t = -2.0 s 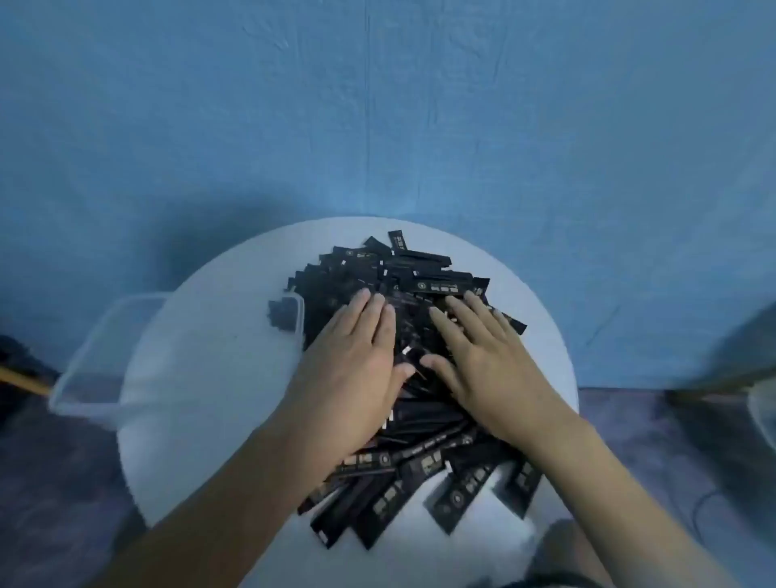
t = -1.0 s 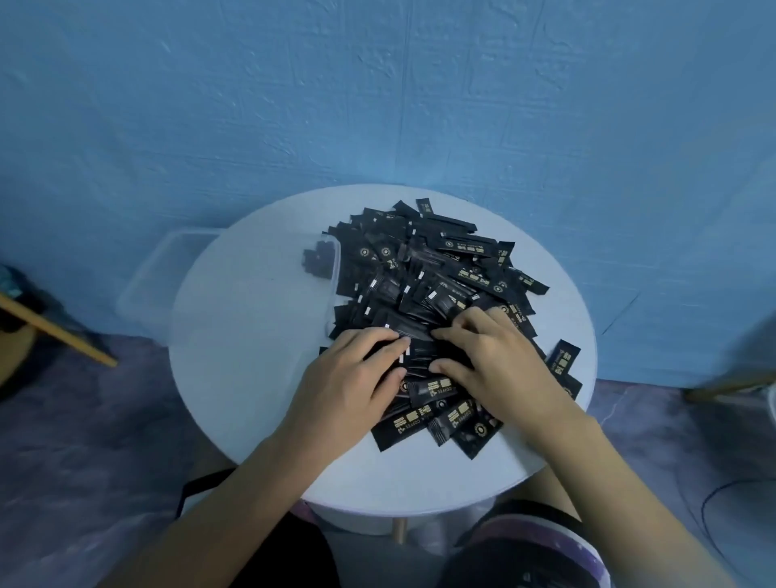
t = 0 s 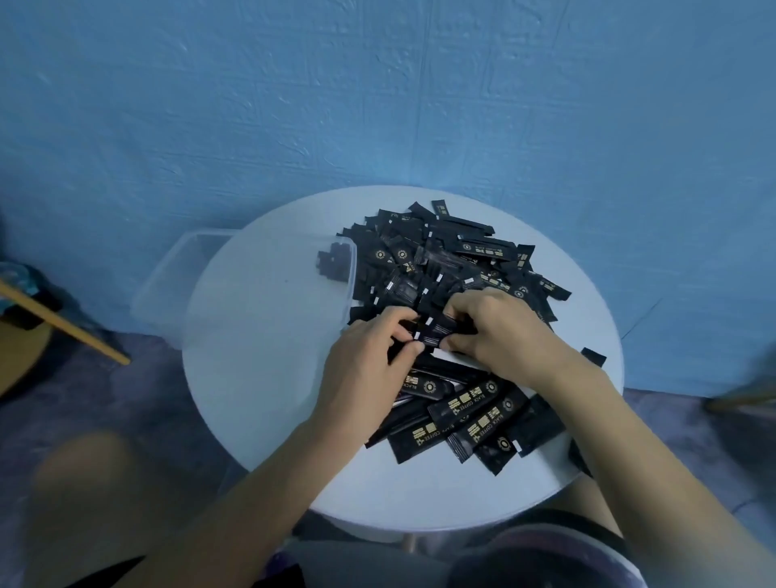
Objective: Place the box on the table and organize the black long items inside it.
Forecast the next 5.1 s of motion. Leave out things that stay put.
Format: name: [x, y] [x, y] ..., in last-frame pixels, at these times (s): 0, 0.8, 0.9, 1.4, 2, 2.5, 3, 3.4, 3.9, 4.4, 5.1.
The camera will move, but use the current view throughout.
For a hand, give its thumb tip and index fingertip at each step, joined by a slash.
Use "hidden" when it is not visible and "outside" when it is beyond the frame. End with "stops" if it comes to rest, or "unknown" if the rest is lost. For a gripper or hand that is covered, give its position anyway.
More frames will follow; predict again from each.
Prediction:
clear plastic box: [246, 291] [246, 291] [246, 291] [269, 293] [298, 280] [302, 280] [297, 280] [305, 279] [293, 267] [304, 265] [301, 261]
bunch of black sachets: [439, 329] [451, 293] [437, 283] [289, 239] [249, 308] [217, 309] [203, 306] [206, 303] [204, 296] [216, 292] [215, 290]
bunch of black sachets: hidden hidden hidden hidden hidden hidden hidden hidden [381, 380] [373, 372] [348, 358]
left hand: [420, 342]/[417, 312] [431, 283]/[430, 289] [415, 269]/[417, 274] [181, 262]/[202, 260] [174, 304]/[194, 278] [201, 326]/[224, 310] [214, 342]/[242, 329] [266, 358]/[244, 336] [264, 345]/[235, 342] [273, 345]/[246, 339] [271, 341]/[242, 341]
right hand: [441, 342]/[455, 331] [444, 308]/[456, 311] [437, 298]/[458, 309] [280, 232]/[304, 241] [262, 295]/[269, 306] [235, 306]/[229, 310] [236, 303]/[224, 306] [260, 304]/[228, 308] [355, 306]/[335, 306] [382, 386]/[365, 354] [354, 358]/[358, 348]

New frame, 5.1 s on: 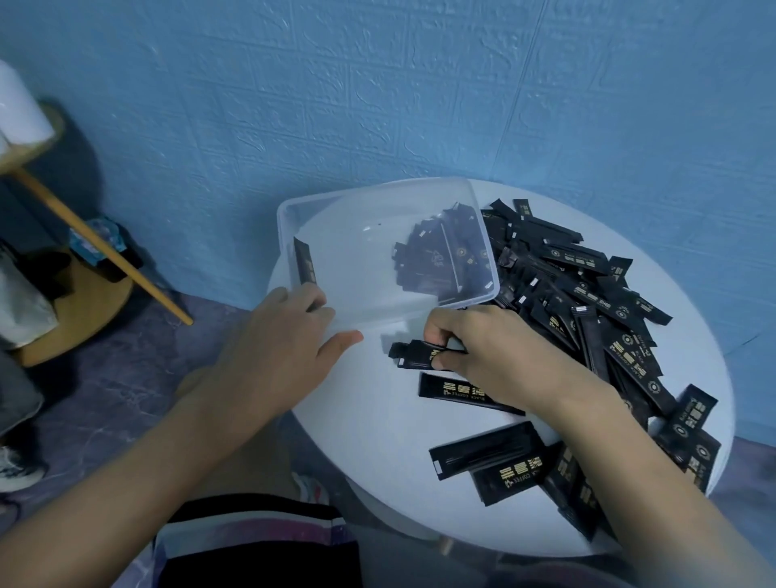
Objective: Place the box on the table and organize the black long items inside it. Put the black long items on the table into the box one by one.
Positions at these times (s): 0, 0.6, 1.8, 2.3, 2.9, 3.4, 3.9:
clear plastic box: [388, 251] [392, 255] [410, 267] stops
bunch of black sachets: [434, 358] [414, 245] [335, 271] [330, 276] [330, 278] [333, 276] [337, 280]
bunch of black sachets: [484, 450] [484, 450] [484, 450] [484, 450] [484, 450] [490, 447] [469, 419]
left hand: [356, 329]/[321, 323] [362, 330]/[329, 327] [363, 345]/[351, 315] [365, 344]/[353, 301] [365, 337]/[342, 331] [366, 338]/[345, 322] [368, 343]/[350, 327]
right hand: [435, 357]/[442, 348] [409, 234]/[423, 239] [336, 276]/[349, 271] [352, 277]/[347, 280] [400, 279]/[371, 279] [494, 455]/[473, 399] [464, 424]/[449, 390]

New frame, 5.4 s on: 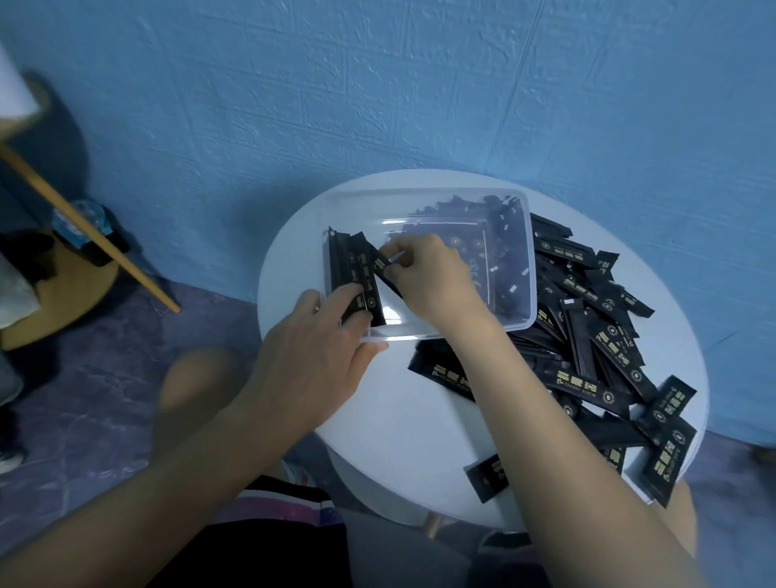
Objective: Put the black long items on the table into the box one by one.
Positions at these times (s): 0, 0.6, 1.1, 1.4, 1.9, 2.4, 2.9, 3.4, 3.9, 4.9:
bunch of black sachets: [373, 272] [370, 282] [364, 278] [359, 276] hidden hidden hidden hidden hidden hidden
left hand: [375, 331]/[357, 321] [375, 337]/[358, 319] [374, 335]/[358, 319] [375, 334]/[365, 315] [384, 335]/[367, 325] [395, 330]/[379, 319] [388, 341]/[378, 325] [389, 333]/[377, 317] [387, 327]/[370, 313] [378, 326]/[367, 306]
right hand: [394, 264]/[379, 258] [359, 267]/[367, 263] [344, 259]/[360, 253] [363, 264]/[365, 257] [402, 276]/[378, 270] [391, 280]/[386, 274] [403, 283]/[378, 277] [406, 284]/[377, 280] [411, 276]/[387, 271] [495, 368]/[493, 348]

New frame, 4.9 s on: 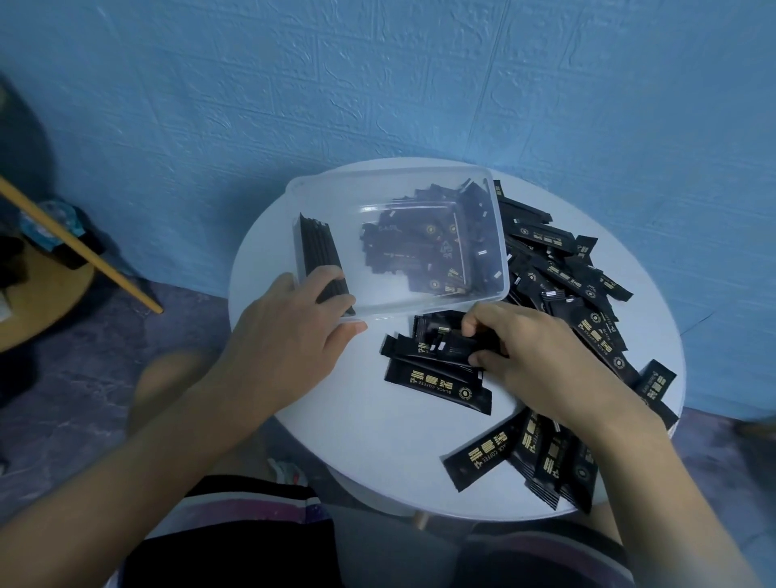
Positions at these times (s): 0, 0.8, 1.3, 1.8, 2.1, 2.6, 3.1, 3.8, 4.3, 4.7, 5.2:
bunch of black sachets: [461, 343] [405, 231] [357, 264] [351, 265] [348, 265] hidden hidden hidden hidden hidden hidden
bunch of black sachets: hidden hidden hidden hidden hidden hidden [437, 338] [444, 340] [440, 344] [431, 343] [404, 245]
left hand: [352, 321]/[341, 300] [359, 327]/[345, 306] [361, 328]/[350, 307] [356, 330]/[342, 306] [360, 323]/[340, 309] [378, 327]/[361, 294] [376, 316]/[354, 291] [375, 315]/[350, 297] stops
right hand: [472, 358]/[468, 339] [399, 215]/[408, 220] [351, 258]/[371, 266] [345, 268]/[364, 269] [347, 259]/[361, 264] [351, 265]/[356, 266] [371, 268]/[358, 270] [449, 355]/[448, 331] [448, 358]/[434, 332] [447, 342]/[432, 330] [430, 257]/[417, 241]

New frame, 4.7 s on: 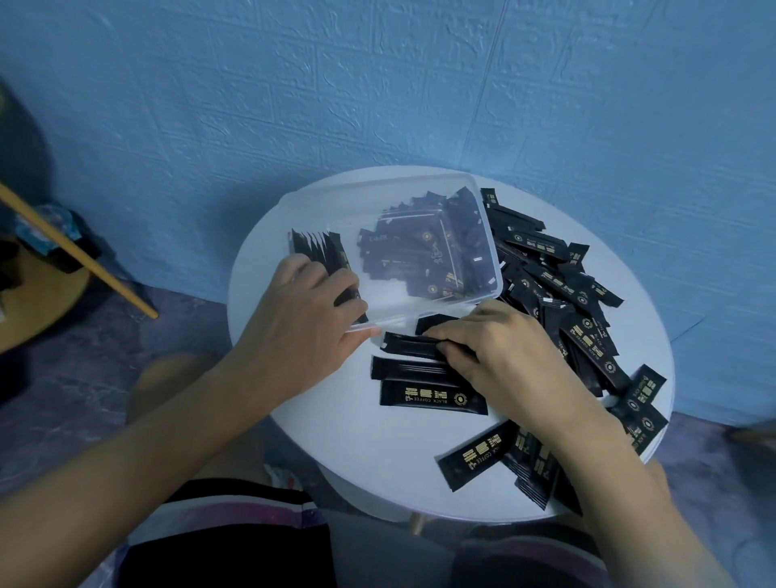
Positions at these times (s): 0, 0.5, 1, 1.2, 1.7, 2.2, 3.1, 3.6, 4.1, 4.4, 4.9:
bunch of black sachets: [427, 347] [402, 251] [358, 267] [357, 267] [356, 270] [358, 262] hidden hidden hidden hidden hidden
bunch of black sachets: [418, 371] [418, 371] [418, 371] [418, 371] [418, 371] [418, 371] [424, 364] [424, 362] [422, 350] [431, 274] [373, 268]
left hand: [373, 319]/[348, 302] [374, 320]/[347, 306] [372, 316]/[352, 299] [371, 320]/[353, 301] [373, 320]/[366, 300] [375, 322]/[360, 311] [377, 317]/[363, 306] [377, 315]/[363, 306] [377, 315]/[363, 304] [375, 317]/[363, 307] [375, 315]/[367, 302]
right hand: [443, 346]/[428, 334] [427, 263]/[414, 248] [360, 267]/[365, 260] [363, 264]/[366, 263] [368, 271]/[345, 231] [382, 267]/[367, 225] [421, 377]/[422, 347] [420, 368]/[424, 345] [434, 347]/[441, 357] [455, 280]/[452, 289] [387, 266]/[389, 268]

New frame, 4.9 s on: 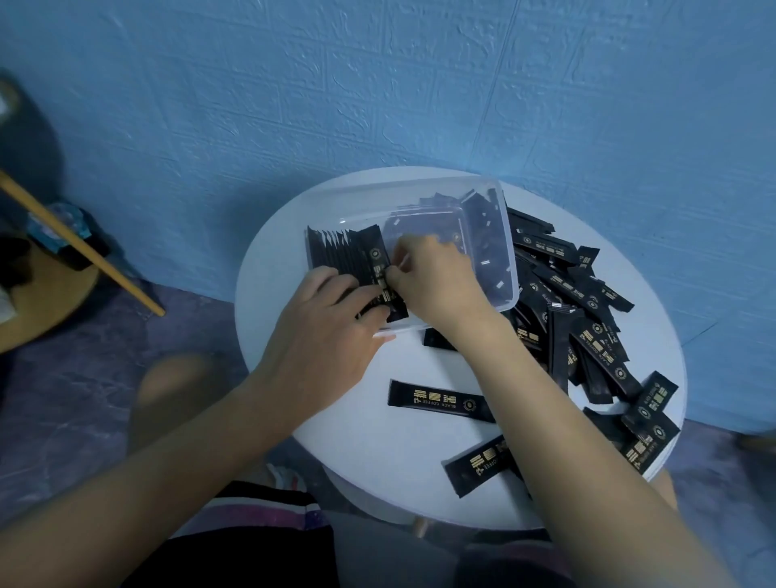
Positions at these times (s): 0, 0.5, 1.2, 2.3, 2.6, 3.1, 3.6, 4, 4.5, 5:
bunch of black sachets: [440, 400] [440, 400] [440, 400] [437, 400] [451, 383] [445, 365] [446, 276] [398, 268] [394, 275] [382, 272]
left hand: [382, 318]/[374, 305] [381, 319]/[371, 310] [384, 328]/[392, 295] [381, 318]/[382, 303] [377, 319]/[383, 301] [377, 317]/[383, 299] [374, 322]/[382, 300] [379, 324]/[382, 304] [379, 325]/[378, 306] [392, 327]/[393, 294]
right hand: [395, 268]/[397, 270] [378, 262]/[394, 279] [397, 276]/[389, 278] [432, 395]/[429, 376] [455, 379]/[447, 371] [458, 364]/[435, 333] [439, 283]/[451, 275] [395, 271]/[400, 257] [391, 273]/[390, 260] [412, 282]/[392, 281]

